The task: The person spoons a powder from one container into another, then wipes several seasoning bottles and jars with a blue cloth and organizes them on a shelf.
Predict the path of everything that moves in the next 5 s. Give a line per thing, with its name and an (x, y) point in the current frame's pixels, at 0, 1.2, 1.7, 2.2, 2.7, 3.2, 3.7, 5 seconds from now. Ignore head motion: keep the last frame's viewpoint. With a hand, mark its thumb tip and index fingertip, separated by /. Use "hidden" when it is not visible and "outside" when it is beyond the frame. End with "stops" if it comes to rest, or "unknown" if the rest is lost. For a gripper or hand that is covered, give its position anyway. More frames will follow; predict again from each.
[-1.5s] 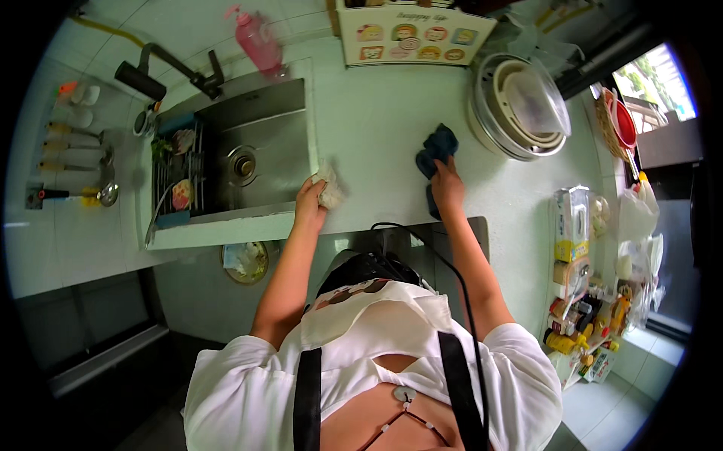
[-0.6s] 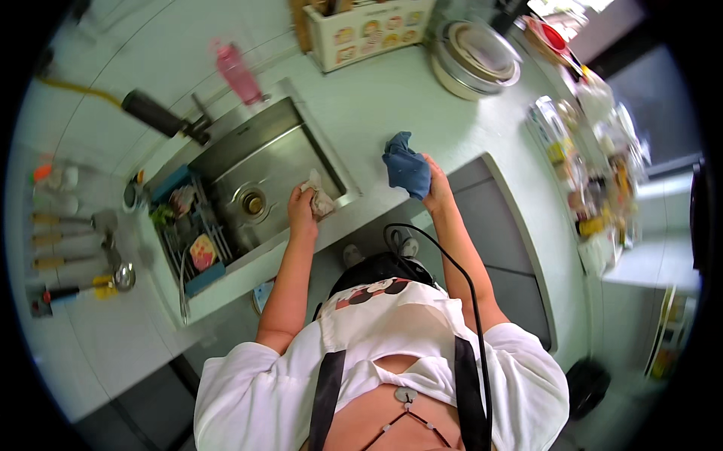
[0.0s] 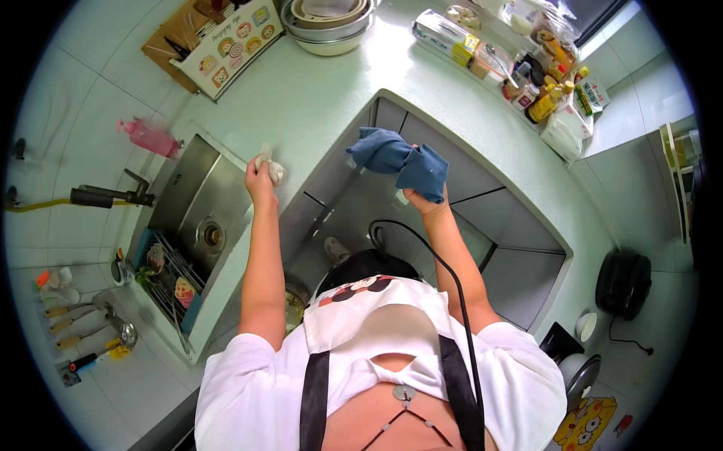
blue cloth: (400, 161) (346, 182) (203, 187) (214, 162) (423, 154) (542, 225) (572, 190) (627, 247)
crumpled whitish rag: (271, 167) (283, 142) stops
left hand: (264, 162)/(263, 155) (259, 227)/(259, 220) (191, 248)/(191, 242) (193, 205)/(195, 199) (384, 143)/(394, 140) (527, 226)/(541, 204) (569, 160)/(569, 164) (681, 165)/(681, 160)
right hand: (428, 157)/(415, 148) (357, 172)/(343, 165) (207, 175)/(199, 174) (226, 152)/(214, 138) (454, 150)/(461, 120) (556, 229)/(571, 216) (575, 199)/(590, 185) (645, 247)/(634, 242)

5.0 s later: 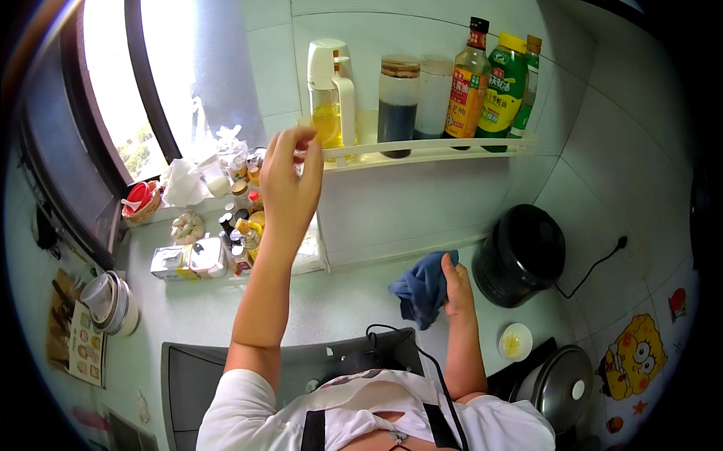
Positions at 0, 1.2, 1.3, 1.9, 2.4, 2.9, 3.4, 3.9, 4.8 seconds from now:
blue cloth: (421, 288) (397, 284) (392, 287) (332, 293) (320, 301) (315, 304) (307, 304) (278, 305) (284, 307)
glass oil dispenser with cream lid and handle: (331, 99) (308, 99) (279, 111) (238, 267) (269, 290) (275, 300) (272, 306) stops
left hand: (318, 143)/(315, 137) (302, 38)/(311, 33) (252, 37)/(264, 29) (251, 293)/(256, 284) (281, 317)/(286, 311) (285, 327)/(290, 320) (282, 332)/(287, 324) (283, 339)/(287, 335) (285, 341)/(287, 338)
right hand: (448, 252)/(430, 266) (422, 253)/(405, 263) (418, 253)/(402, 262) (340, 298)/(330, 290) (324, 292)/(319, 289) (320, 298)/(316, 294) (310, 299)/(307, 293) (271, 313)/(274, 299) (287, 300)/(282, 301)

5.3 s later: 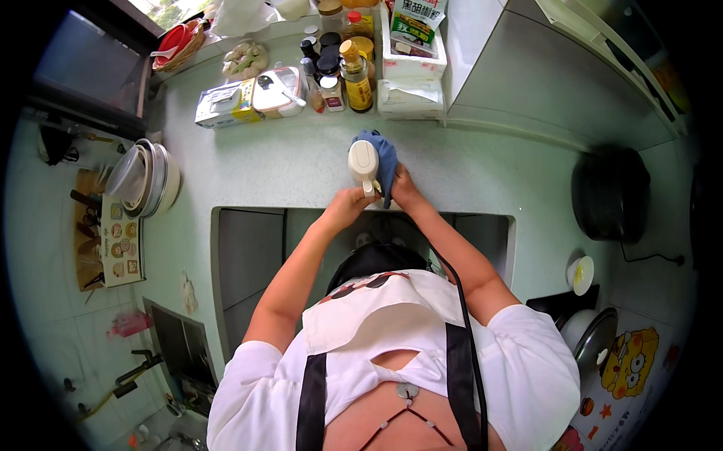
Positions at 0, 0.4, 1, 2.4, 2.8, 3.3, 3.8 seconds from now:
blue cloth: (384, 161) (389, 163) (417, 168) (318, 335) (274, 394) (272, 400) (339, 390)
glass oil dispenser with cream lid and handle: (364, 165) (362, 161) (378, 164) (351, 216) stops
left hand: (373, 200)/(377, 196) (373, 192)/(372, 190) (366, 196)/(372, 183) (275, 381)/(274, 378) (274, 412)/(272, 411) (269, 411)/(267, 409) (257, 376)/(257, 373)
right hand: (384, 167)/(377, 159) (393, 163)/(390, 154) (435, 162)/(423, 159) (324, 327)/(314, 316) (266, 391)/(263, 379) (269, 401)/(266, 389) (335, 386)/(335, 378)

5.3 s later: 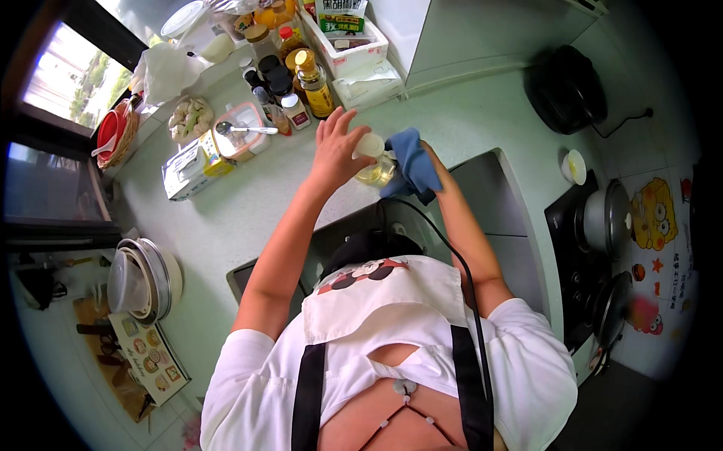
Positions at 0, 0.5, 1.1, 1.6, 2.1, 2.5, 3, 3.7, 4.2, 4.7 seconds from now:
blue cloth: (412, 162) (402, 166) (406, 171) (392, 174) (396, 180) (399, 174) (379, 180) (378, 179) (365, 163) (368, 167)
glass oil dispenser with cream lid and handle: (374, 159) (371, 158) (372, 158) (369, 157) (369, 156) (366, 151) (363, 151) (344, 153) stops
left hand: (368, 162)/(368, 128) (369, 166)/(366, 135) (367, 164)/(365, 133) (367, 165)/(364, 133) (368, 164)/(361, 132) (370, 152)/(346, 134) (369, 154)/(345, 135) (329, 159)/(314, 134) (350, 160)/(329, 151) (340, 160)/(333, 139)
right hand: (393, 147)/(389, 153) (390, 159)/(387, 149) (400, 160)/(394, 151) (389, 153)/(387, 145) (382, 171)/(380, 167) (395, 162)/(392, 155) (373, 172)/(376, 163) (373, 168)/(366, 164) (358, 159)/(355, 154) (359, 160)/(357, 158)

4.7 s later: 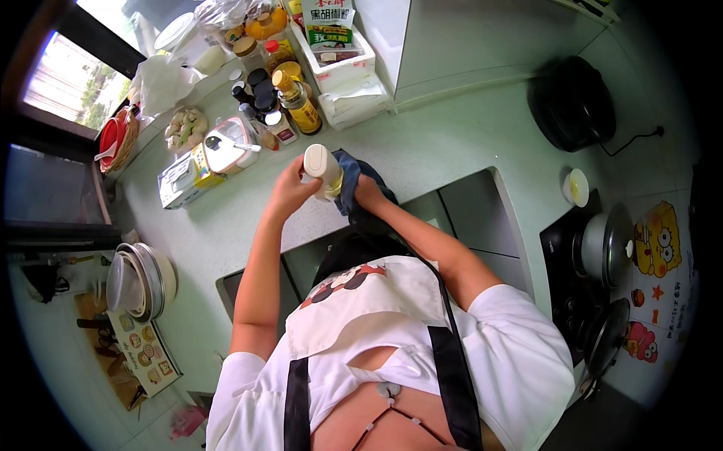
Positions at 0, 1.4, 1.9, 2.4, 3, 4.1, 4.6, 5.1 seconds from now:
blue cloth: (356, 184) (352, 184) (333, 194) (360, 181) (377, 152) (526, 143) (522, 212) (531, 193)
glass oil dispenser with cream lid and handle: (323, 171) (312, 172) (305, 170) (304, 176) (324, 169) (389, 146) (412, 146) (408, 141)
left hand: (319, 180)/(315, 158) (302, 188)/(309, 190) (295, 184)/(303, 185) (294, 192)/(302, 193) (314, 183)/(320, 185) (377, 162)/(380, 164) (394, 155)/(397, 159) (393, 154)/(396, 159)
right hand: (346, 176)/(345, 174) (340, 158)/(332, 167) (310, 181)/(311, 173) (376, 153)/(374, 156) (385, 175)/(376, 161) (522, 151)/(529, 144) (518, 221)/(524, 214) (538, 192)/(542, 187)

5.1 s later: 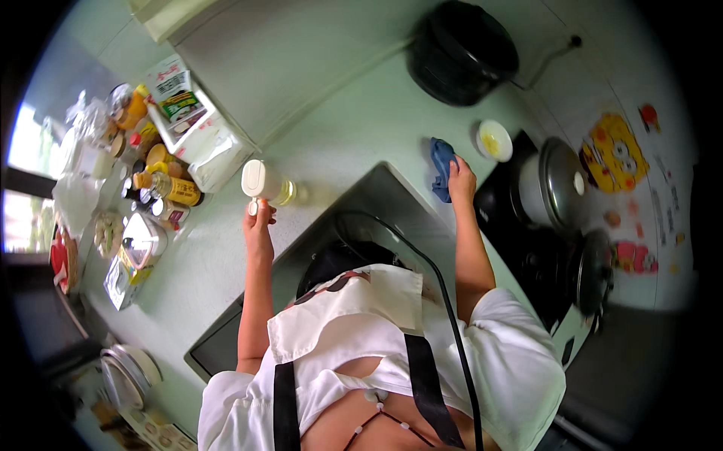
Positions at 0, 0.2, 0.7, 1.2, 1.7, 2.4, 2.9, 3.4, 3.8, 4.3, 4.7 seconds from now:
blue cloth: (442, 167) (412, 130) (350, 106) (248, 208) (287, 207) (325, 151) (315, 129) (328, 58) (372, 48) (374, 52) (363, 55)
glass oil dispenser with cream lid and handle: (268, 184) (258, 182) (230, 225) (176, 266) (162, 280) (173, 267) (164, 273) stops
left hand: (261, 201)/(270, 202) (255, 204)/(263, 204) (237, 246)/(243, 243) (194, 277)/(200, 275) (178, 279)/(187, 278) (187, 267)/(193, 264) (175, 281)/(161, 286) (174, 143)/(159, 132) unknown
right hand: (449, 163)/(453, 155) (403, 147)/(403, 131) (333, 120)/(334, 105) (267, 237)/(247, 232) (318, 223)/(300, 226) (333, 134)/(333, 125) (320, 101)/(310, 101) (362, 22)/(327, 28) (405, 16)/(371, 14) (404, 22)/(374, 19) (398, 21)/(362, 20)

